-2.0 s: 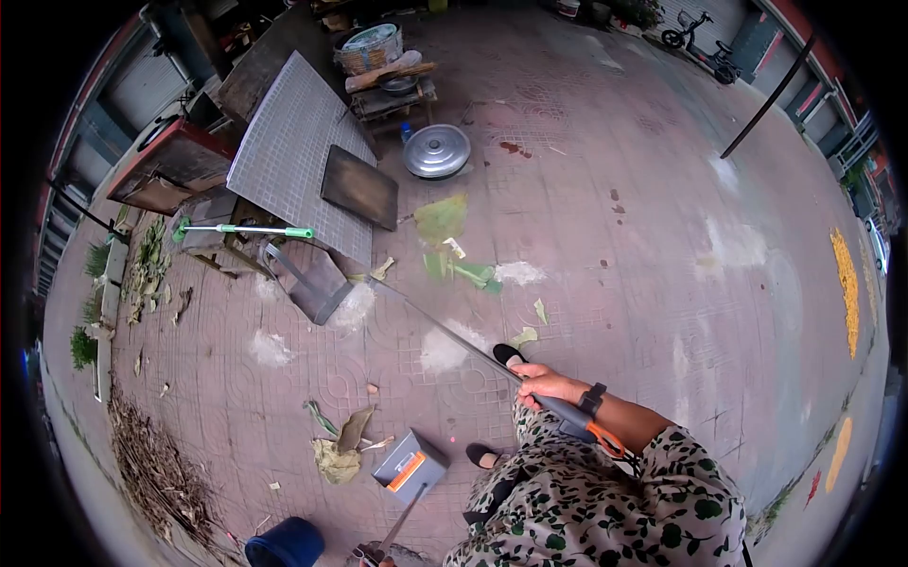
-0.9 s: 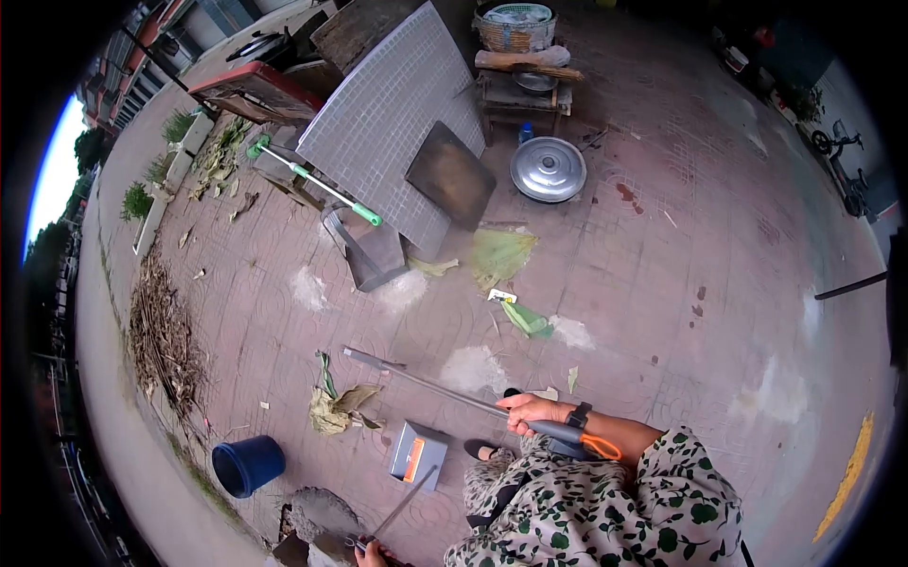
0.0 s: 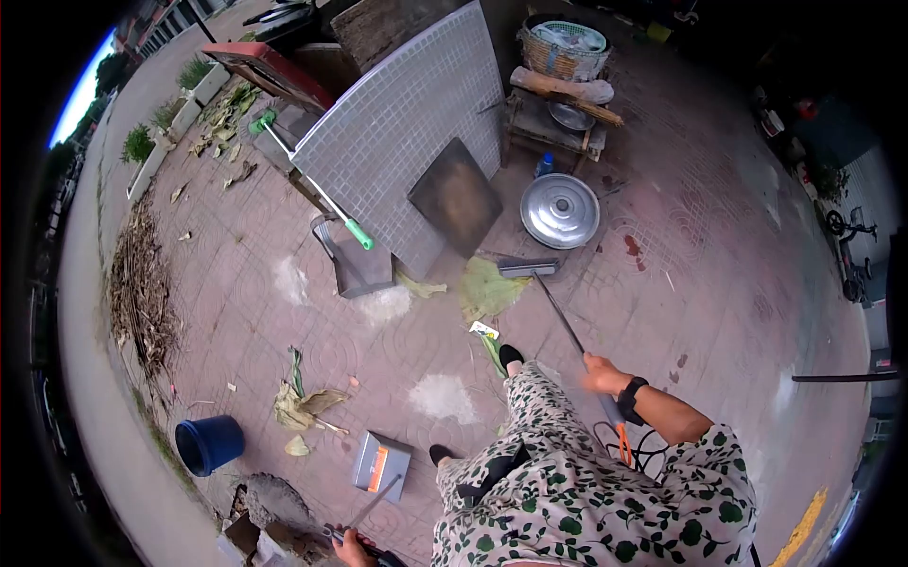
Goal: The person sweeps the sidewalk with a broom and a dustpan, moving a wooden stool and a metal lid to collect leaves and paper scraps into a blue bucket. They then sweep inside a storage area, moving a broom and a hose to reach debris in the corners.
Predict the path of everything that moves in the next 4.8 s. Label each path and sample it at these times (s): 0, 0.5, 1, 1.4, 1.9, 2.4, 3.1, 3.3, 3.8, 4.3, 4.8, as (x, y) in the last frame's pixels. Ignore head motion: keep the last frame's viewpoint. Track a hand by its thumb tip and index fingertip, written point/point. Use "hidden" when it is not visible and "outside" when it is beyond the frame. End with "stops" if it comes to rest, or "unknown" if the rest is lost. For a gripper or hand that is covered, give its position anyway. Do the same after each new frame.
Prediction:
gray broom with orange loop: (565, 326) (525, 331) (543, 309) (537, 314) (512, 353) (599, 323) (636, 326) (641, 342) (580, 350) (431, 359) (506, 413)
gray long-handled dustpan: (380, 468) (382, 454) (363, 480) (357, 484) (400, 483) (523, 468) (610, 464) (621, 470) (601, 471) (585, 440) (579, 453)
broad pale green leaf: (490, 289) (490, 289) (490, 289) (490, 289) (417, 361) (373, 431) stops
left hand: (348, 528)/(337, 522) (352, 507)/(341, 504) (352, 525)/(340, 521) (361, 533)/(349, 529) outside (571, 566)/outside (668, 536)/(656, 543) (672, 526)/(661, 533) (671, 506)/(663, 514) (700, 474)/(696, 482) (676, 491)/(682, 488)
right hand: (583, 372)/(587, 360) (581, 363)/(561, 345) (575, 346)/(573, 333) (568, 347)/(571, 340) (557, 359)/(538, 347) (677, 300)/(647, 294) (698, 300)/(676, 296) (700, 313)/(673, 311) (587, 328)/(587, 326) (468, 322)/(461, 321) (501, 402)/(497, 396)

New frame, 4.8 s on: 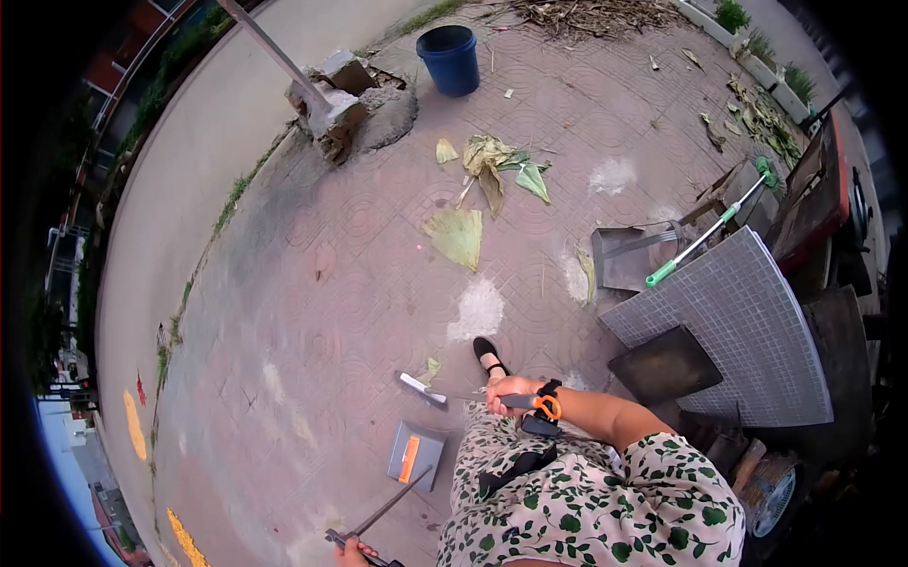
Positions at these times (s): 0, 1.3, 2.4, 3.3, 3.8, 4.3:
gray broom with orange loop: (475, 398) (533, 61) (590, 44) (536, 34) (655, 42) (714, 62)
gray long-handled dustpan: (416, 458) (430, 99) (470, 76) (475, 48) hidden hidden
broad pale green leaf: (455, 235) (455, 235) (560, 10) (565, 73) stops
crumpled yellowish corn husks: (487, 163) (507, 101) (523, 65) (523, 65) (523, 65) hidden
left hand: (351, 538)/(353, 544) (338, 127)/(339, 131) (409, 73)/(397, 77) (423, 38)/(424, 40) unknown
right hand: (487, 396)/(494, 394) (547, 67)/(546, 70) (603, 57)/(603, 59) (547, 38)/(548, 41) (656, 48)/(658, 50) (699, 57)/(702, 61)

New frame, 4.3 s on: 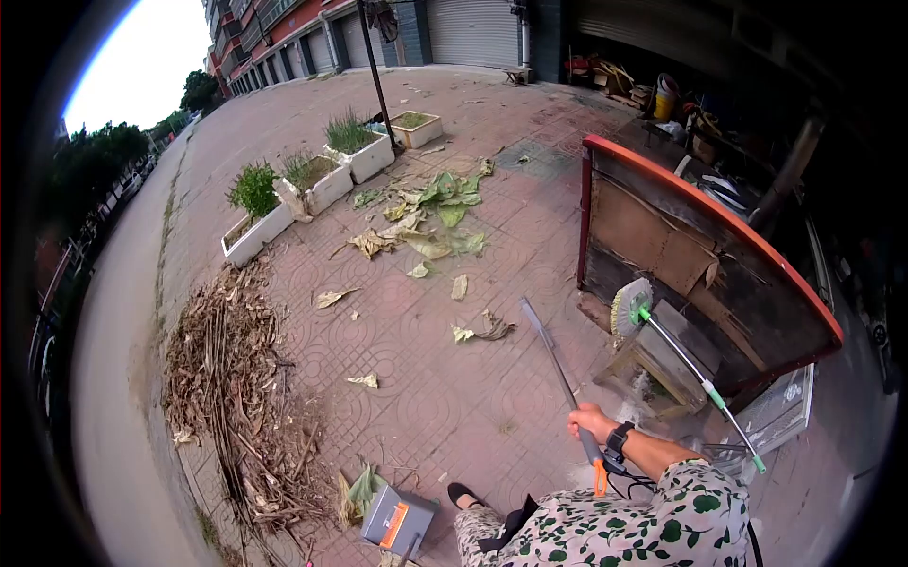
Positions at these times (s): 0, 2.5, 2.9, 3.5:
gray broom with orange loop: (566, 386) hidden (606, 108) (627, 98)
gray long-handled dustpan: hidden hidden (561, 72) (594, 67)

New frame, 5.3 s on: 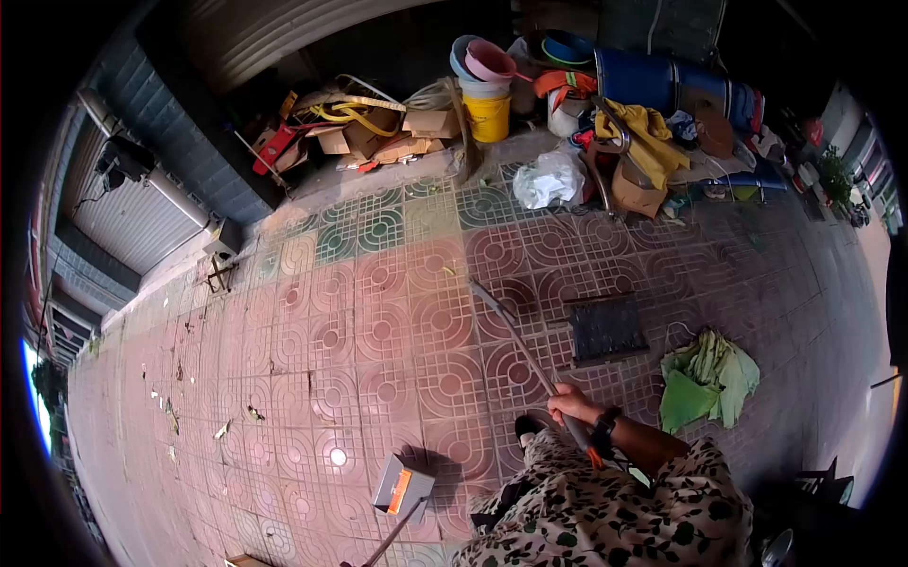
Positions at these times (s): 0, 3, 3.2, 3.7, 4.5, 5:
gray broom with orange loop: (531, 359) hidden (481, 86) (486, 116) hidden hidden
gray long-handled dustpan: (403, 489) hidden (392, 293) stops
wire skimmer strainer: hidden (461, 119) (461, 119) (461, 119) (465, 172) (439, 130)

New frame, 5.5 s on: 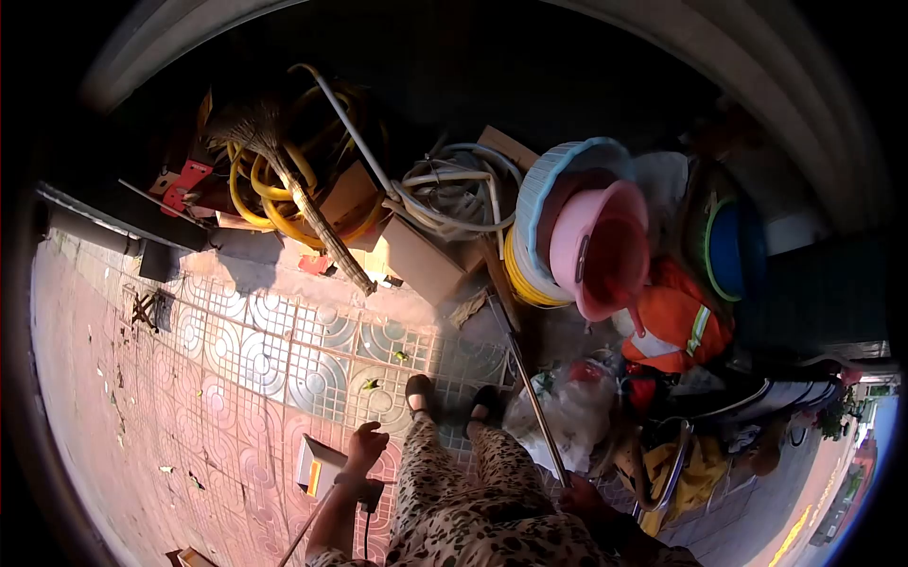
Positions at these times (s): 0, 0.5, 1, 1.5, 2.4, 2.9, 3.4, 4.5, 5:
gray broom with orange loop: (533, 397) (452, 433) (438, 449) (431, 391) (486, 402) (485, 396) (473, 368) (332, 494) (340, 479)
gray long-handled dustpan: (321, 469) (321, 469) (321, 469) (321, 469) (321, 469) (321, 469) (321, 469) (316, 477) (327, 492)
dried tan corn husk strip: (468, 308) (468, 308) (468, 308) (468, 308) (500, 332) (514, 343) (348, 383) stops
left hand: (385, 432)/(380, 423) (356, 515)/(349, 506) (348, 520)/(343, 512) (392, 402)/(387, 392) (463, 311)/(461, 310) (482, 323)/(481, 325) (368, 405)/(357, 415) outside outside
right hand: (560, 491)/(556, 479) (498, 485)/(490, 475) (486, 514)/(479, 482) (516, 440)/(497, 410) (582, 425)/(585, 411) (580, 422)/(584, 412) (568, 396)/(558, 381) (384, 523)/(384, 518) (369, 499)/(367, 494)

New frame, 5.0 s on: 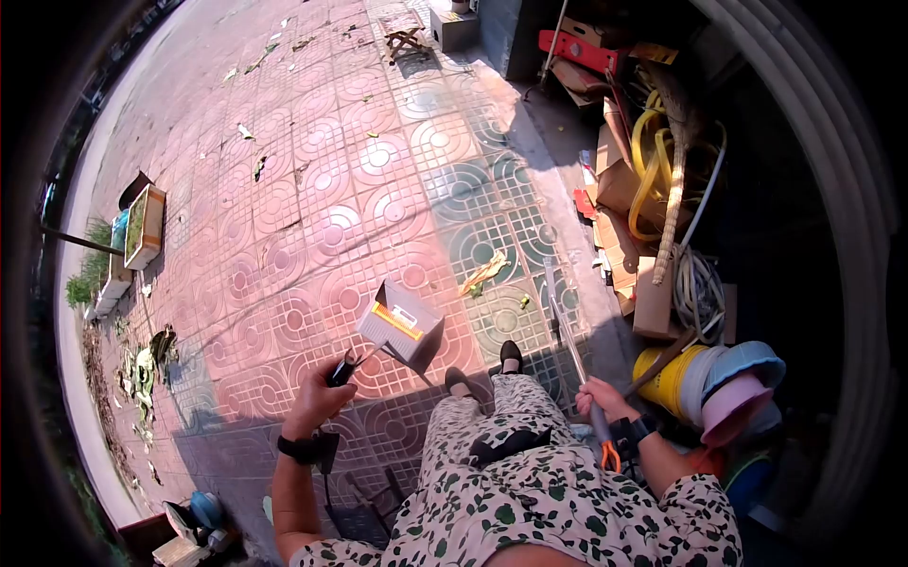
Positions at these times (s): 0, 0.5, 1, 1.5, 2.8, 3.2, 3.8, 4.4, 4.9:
gray broom with orange loop: (575, 354) (483, 355) (486, 315) (523, 345) (454, 373) (445, 358) (435, 374) (444, 220) (415, 101)
gray long-handled dustpan: (399, 322) (411, 329) (411, 333) (410, 332) (391, 359) (389, 361) (384, 359) (381, 338) (328, 267)
dried tan corn husk strip: (484, 272) (404, 284) (376, 310) (376, 310) (376, 310) (376, 310) (351, 299) (329, 289) (282, 172)
left hand: (352, 383)/(350, 363) (339, 386)/(342, 368) (334, 408)/(335, 389) (333, 408)/(334, 385) (315, 452)/(311, 431) (315, 457)/(311, 435) (313, 458)/(309, 438) (282, 386)/(277, 374) (234, 276)/(231, 273)
right hand: (578, 388)/(583, 384) (528, 401)/(516, 387) (498, 364)/(497, 347) (562, 411)/(565, 374) (532, 416)/(509, 382) (545, 409)/(518, 376) (533, 394)/(509, 369) (539, 280)/(526, 254) (427, 127)/(432, 123)

